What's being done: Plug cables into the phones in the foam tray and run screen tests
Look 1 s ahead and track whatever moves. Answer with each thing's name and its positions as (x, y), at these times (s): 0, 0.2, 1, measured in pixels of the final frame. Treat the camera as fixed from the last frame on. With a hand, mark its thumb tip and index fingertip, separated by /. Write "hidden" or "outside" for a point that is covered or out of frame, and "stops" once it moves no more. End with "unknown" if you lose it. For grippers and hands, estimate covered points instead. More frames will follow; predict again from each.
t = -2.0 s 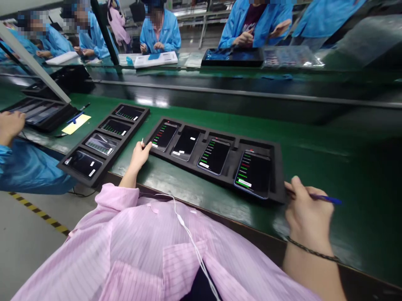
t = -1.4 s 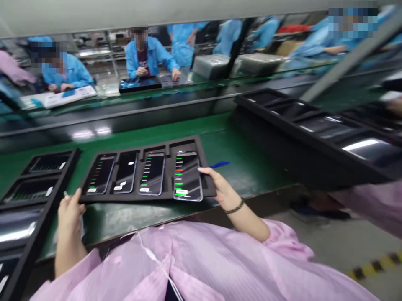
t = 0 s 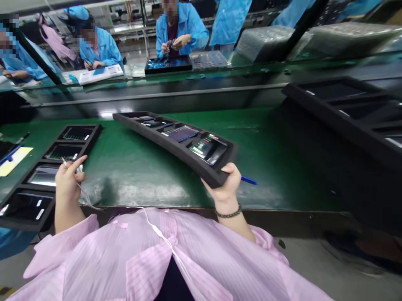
black foam tray of phones: (176, 140) (179, 141) (185, 142)
white multi-head cable: (92, 204) (92, 203) (97, 193)
left hand: (87, 160)/(72, 165) (98, 159)/(83, 164) (109, 156)/(95, 164)
right hand: (221, 166)/(214, 154) (229, 178)/(217, 154) (246, 188)/(229, 150)

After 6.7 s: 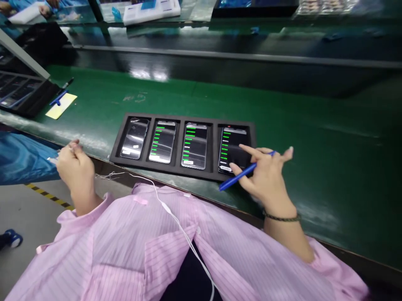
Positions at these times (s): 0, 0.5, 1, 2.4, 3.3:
blue pen: (246, 171) (209, 169) (257, 162) (237, 155) (255, 163)
white multi-head cable: (116, 174) (149, 160) (132, 144) (165, 158) (155, 152)
left hand: (78, 144)/(87, 142) (149, 155)/(150, 162) (147, 144)/(145, 158) (202, 140)/(191, 135) (164, 157)/(156, 156)
right hand: (234, 164)/(242, 151) (196, 167)/(200, 158) (245, 153)/(263, 158) (234, 149)/(244, 151) (242, 156)/(261, 160)

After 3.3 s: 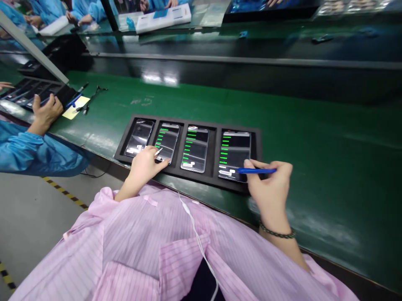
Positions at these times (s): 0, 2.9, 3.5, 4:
blue pen: (259, 171) (250, 158) (206, 151) (207, 142)
white multi-head cable: (157, 154) (135, 180) (141, 170) (144, 171)
black smartphone: (236, 155) (238, 165) (226, 168) (226, 168)
left hand: (166, 159)/(158, 158) (131, 174)/(119, 186) (153, 171)/(139, 176) (156, 170)/(141, 175)
right hand: (244, 162)/(265, 168) (245, 157)/(261, 155) (196, 158)/(209, 147) (198, 150)/(212, 139)

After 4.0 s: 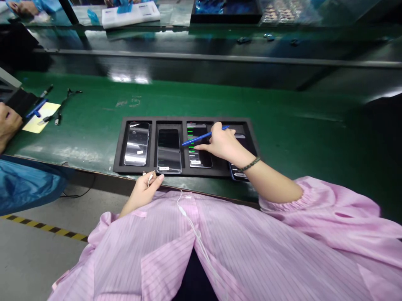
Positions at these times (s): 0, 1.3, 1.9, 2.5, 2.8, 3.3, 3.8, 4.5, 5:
blue pen: (203, 137) (206, 147) (213, 140) (208, 138) (206, 139) (188, 157) (183, 129) (180, 132) (180, 133)
white multi-head cable: (151, 180) (152, 181) (159, 165) (131, 162) (132, 180) (142, 180) (153, 178) (153, 172) (154, 173)
black smartphone: (199, 146) (200, 157) stops
left hand: (164, 176)/(147, 185) (159, 179)/(158, 189) (165, 162)/(162, 168) (138, 168)/(137, 175) (144, 177)/(145, 187) (153, 177)/(157, 184) (157, 176)/(158, 186) (154, 165)/(156, 176) (152, 170)/(156, 179)
right hand: (196, 147)/(207, 133) (204, 152)/(210, 147) (198, 147)/(216, 135) (199, 146)/(212, 134) (191, 149)/(202, 135) (178, 167)/(184, 152) (172, 136)/(180, 125) (174, 131)/(177, 126) (174, 129)/(181, 125)

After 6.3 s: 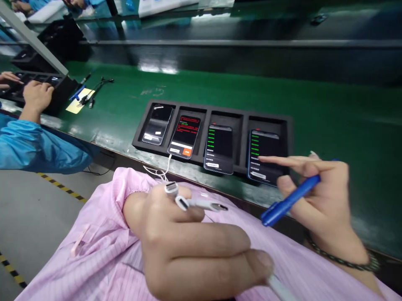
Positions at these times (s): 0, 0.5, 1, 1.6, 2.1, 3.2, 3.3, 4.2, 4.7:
blue pen: (298, 194) (261, 189) (279, 191) (255, 193) (266, 201) (260, 164) (239, 142) (224, 133) (302, 134)
white multi-head cable: (165, 177) hidden hidden (148, 172) (187, 180) (203, 188) (204, 187) (208, 182) (206, 186)
right hand: (271, 177)/(298, 181) (243, 177)/(264, 178) (255, 180)/(284, 185) (238, 178)/(232, 166) (248, 182)/(243, 174) (245, 150)/(255, 150) (231, 137)/(238, 135) (217, 128)/(222, 125) (292, 123)/(305, 126)

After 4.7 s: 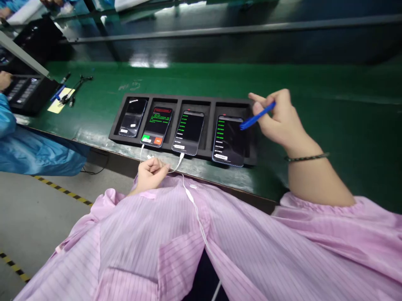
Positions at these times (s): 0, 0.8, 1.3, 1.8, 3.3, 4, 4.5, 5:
blue pen: (259, 115) hidden hidden (233, 117) (264, 132) (259, 171) (248, 171) (251, 169)
white multi-head cable: (173, 171) (200, 179) (205, 179) (201, 180) (204, 181) (184, 179) (181, 176) (184, 175)
black smartphone: (229, 140) hidden hidden (221, 137) (229, 139) stops
left hand: (174, 166)/(150, 174) (247, 190)/(205, 178) (249, 181)/(213, 176) (227, 179)/(215, 182) (231, 187)/(219, 187) (172, 157)/(158, 169) (177, 156)/(165, 164) (186, 151)/(175, 159)

